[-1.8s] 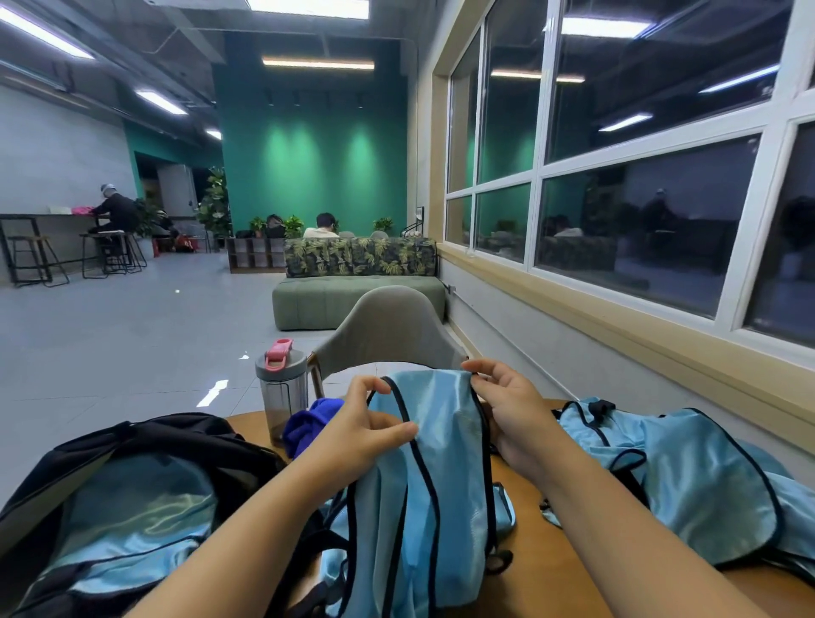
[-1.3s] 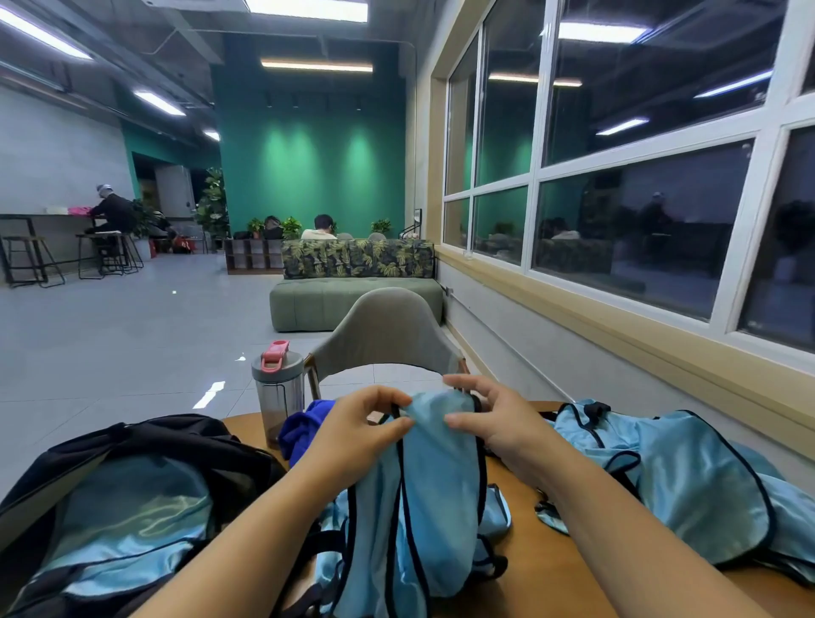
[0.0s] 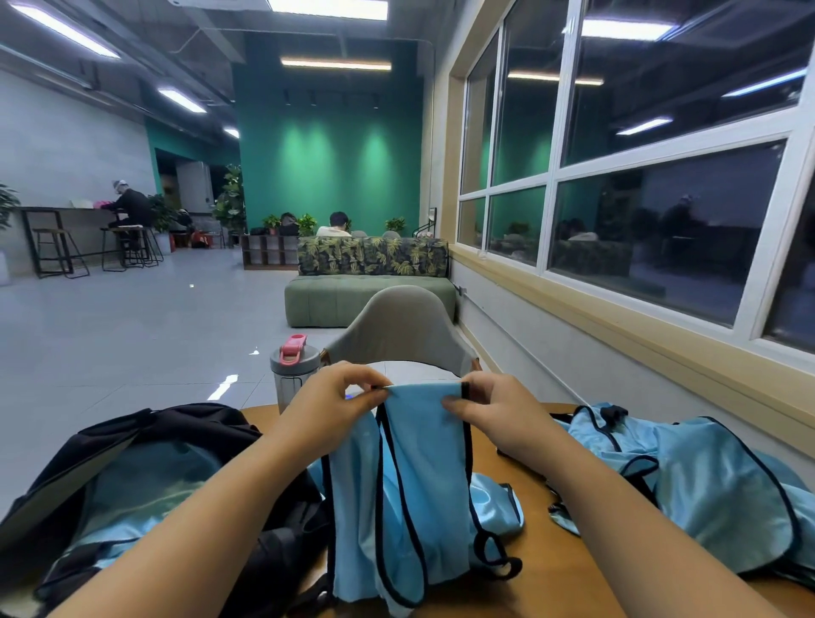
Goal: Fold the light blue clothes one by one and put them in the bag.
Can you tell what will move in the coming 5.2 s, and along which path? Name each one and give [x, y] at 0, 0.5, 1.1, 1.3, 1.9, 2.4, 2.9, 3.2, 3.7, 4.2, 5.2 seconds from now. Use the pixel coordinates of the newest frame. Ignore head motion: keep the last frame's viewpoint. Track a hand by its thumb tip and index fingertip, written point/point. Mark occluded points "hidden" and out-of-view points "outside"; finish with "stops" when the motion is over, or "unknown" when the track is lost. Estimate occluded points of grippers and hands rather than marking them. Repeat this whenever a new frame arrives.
light blue vest with black trim: [407, 497] [414, 502] [417, 530] [424, 534] [427, 539] [432, 533] [443, 527] [445, 502] [460, 381] [453, 280] [439, 307]
left hand: [391, 390]/[399, 390] [379, 401]/[392, 386] [417, 436]/[424, 438] [428, 445]/[445, 448] [438, 441]/[423, 443] [420, 478]/[419, 477] [425, 449]/[420, 468] [440, 423]/[436, 437] [454, 189]/[457, 197] [460, 74]/[469, 62] [452, 89]/[457, 69]
right hand: [442, 397]/[438, 398] [462, 368]/[453, 357] [436, 438]/[433, 432] [437, 442]/[435, 440] [451, 449]/[421, 444] [467, 452]/[453, 453] [494, 446]/[476, 448] [498, 415]/[492, 409] [461, 184]/[477, 209] outside [461, 25]/[451, 49]

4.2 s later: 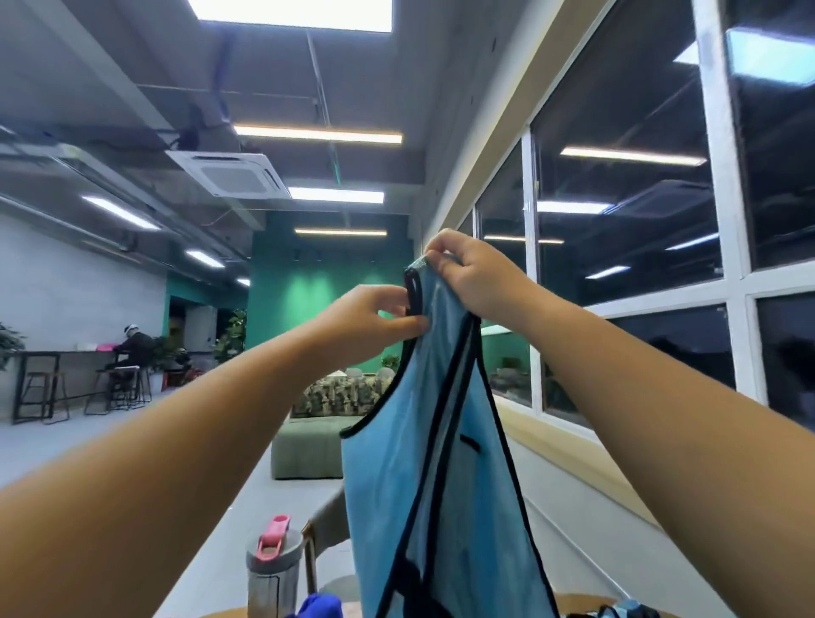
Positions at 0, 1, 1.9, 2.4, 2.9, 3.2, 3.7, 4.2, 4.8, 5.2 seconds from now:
light blue vest with black trim: [439, 497] [427, 528] [431, 564] [426, 572] [415, 579] [419, 576] [413, 575] [414, 582] outside outside
left hand: [434, 319]/[441, 311] [428, 329]/[432, 317] [371, 499]/[366, 506] [381, 469]/[397, 469] [388, 477]/[360, 507] [371, 482]/[364, 482] [370, 474]/[374, 460] [346, 466]/[323, 478] [338, 512]/[357, 507] [313, 498]/[316, 485]
right hand: [425, 249]/[425, 266] [433, 282]/[427, 298] [463, 312]/[457, 329] [470, 318]/[463, 336] [481, 333]/[475, 351] [501, 341]/[498, 358] [507, 329]/[501, 342] [479, 312]/[495, 319] [561, 265]/[546, 283] [513, 285]/[507, 301]

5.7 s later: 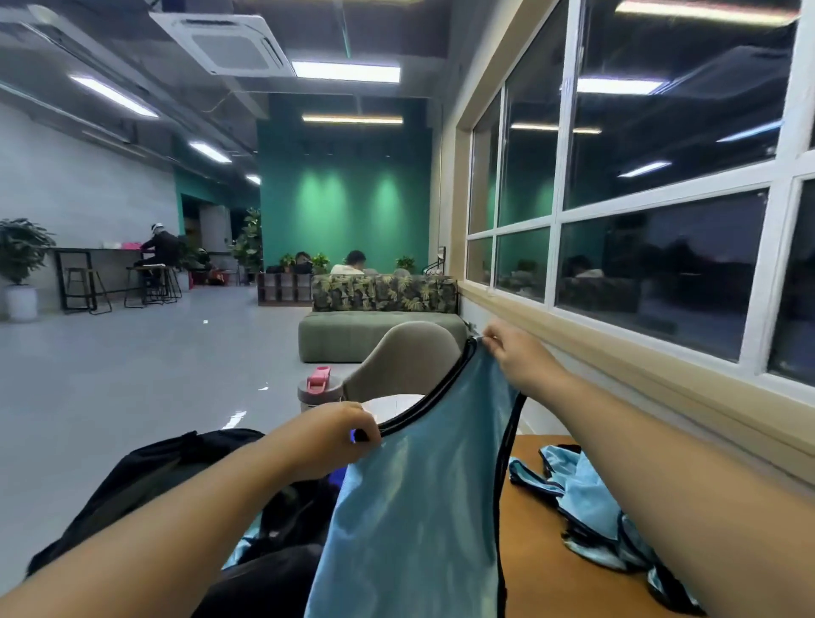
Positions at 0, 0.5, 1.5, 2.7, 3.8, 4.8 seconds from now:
light blue vest with black trim: [420, 529] [431, 517] [436, 549] [422, 600] [450, 576] [471, 594]
left hand: [376, 443]/[383, 449] [381, 455]/[395, 457] [393, 499]/[413, 502] [382, 501]/[405, 500] [404, 483]/[400, 479] [482, 561]/[498, 527]
right hand: [483, 336]/[484, 348] [476, 381]/[488, 393] [457, 429]/[469, 435] [486, 522]/[476, 516] [472, 463]/[470, 480] [469, 477]/[464, 478]

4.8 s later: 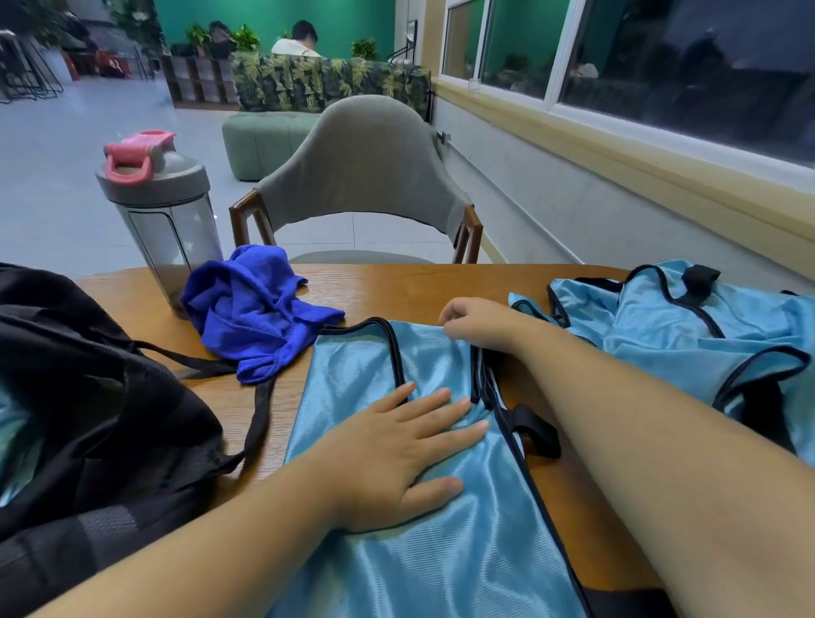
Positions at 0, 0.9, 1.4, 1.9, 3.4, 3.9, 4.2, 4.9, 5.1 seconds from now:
light blue vest with black trim: [439, 503] [431, 460] [451, 590] outside [445, 595] outside outside outside outside
left hand: [465, 478]/[495, 416] [406, 367]/[410, 320] [366, 435]/[374, 426] outside/[447, 557] [379, 545]/[404, 442] outside/[464, 503] outside/[489, 555] outside/[482, 555] outside/[481, 555]
right hand: [444, 327]/[436, 329] [423, 292]/[442, 286] [454, 420]/[470, 399] [441, 596]/[450, 511] [505, 435]/[515, 384] outside outside outside outside

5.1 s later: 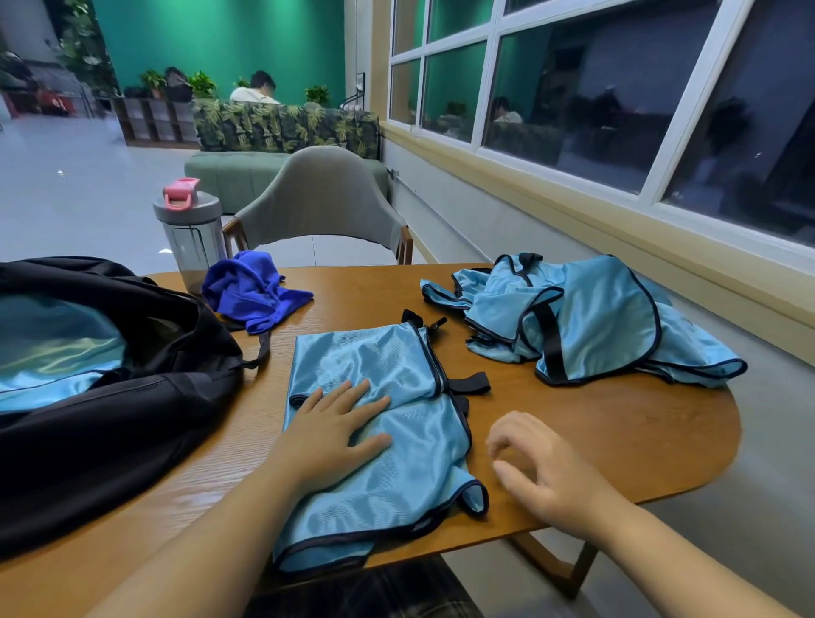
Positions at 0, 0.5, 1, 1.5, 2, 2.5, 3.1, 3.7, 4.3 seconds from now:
light blue vest with black trim: [382, 440] [378, 442] [376, 439] [383, 441] [386, 444] [385, 438] [370, 426] [365, 464] [382, 485]
left hand: [392, 436]/[394, 392] [391, 434]/[394, 393] [393, 431]/[394, 392] [385, 422]/[373, 375] [377, 417]/[395, 386] [381, 421]/[394, 385] [356, 413]/[368, 411] [315, 425]/[303, 409] [324, 490]/[316, 510]
right hand: [490, 462]/[486, 456] [464, 448]/[439, 442] [444, 443]/[453, 451] [430, 376]/[457, 411] [372, 339]/[366, 311] [367, 343]/[382, 333] [374, 316]/[389, 309] [427, 420]/[430, 410] [448, 514]/[464, 492]

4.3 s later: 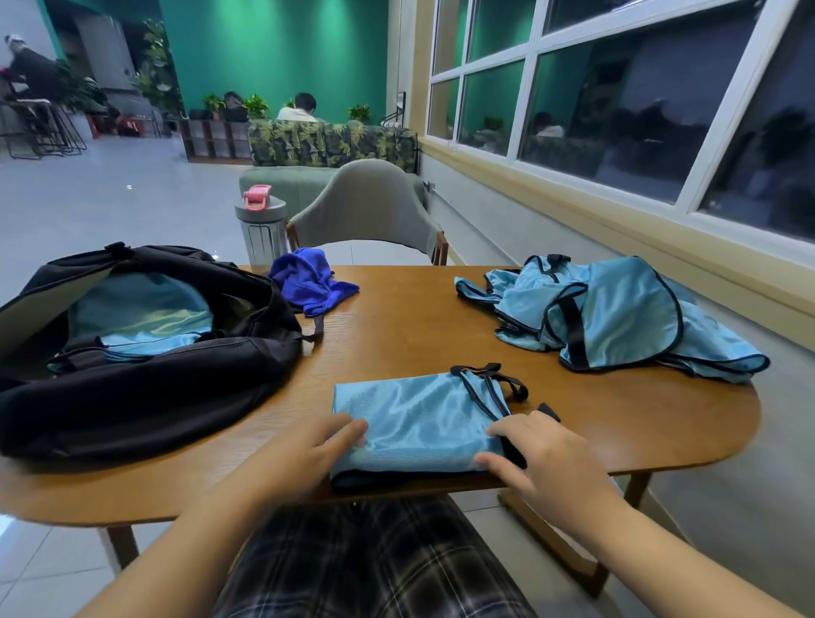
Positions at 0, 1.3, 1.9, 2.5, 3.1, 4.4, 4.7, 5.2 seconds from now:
light blue vest with black trim: [420, 427] [419, 440] [376, 395] [351, 351] [249, 344] [133, 326] [141, 334] [151, 328]
left hand: [375, 424]/[366, 446] [363, 431]/[338, 376] [326, 397]/[325, 365] [303, 324]/[303, 311] [165, 287]/[168, 280] [101, 271]/[85, 279] [112, 329]/[78, 309] [152, 285]/[117, 269]
right hand: [474, 448]/[488, 440] [372, 396]/[377, 368] [362, 341]/[370, 338] [364, 295]/[364, 295] [314, 303]/[273, 286] [157, 283]/[149, 280] [172, 303]/[171, 286] [169, 311]/[183, 286]

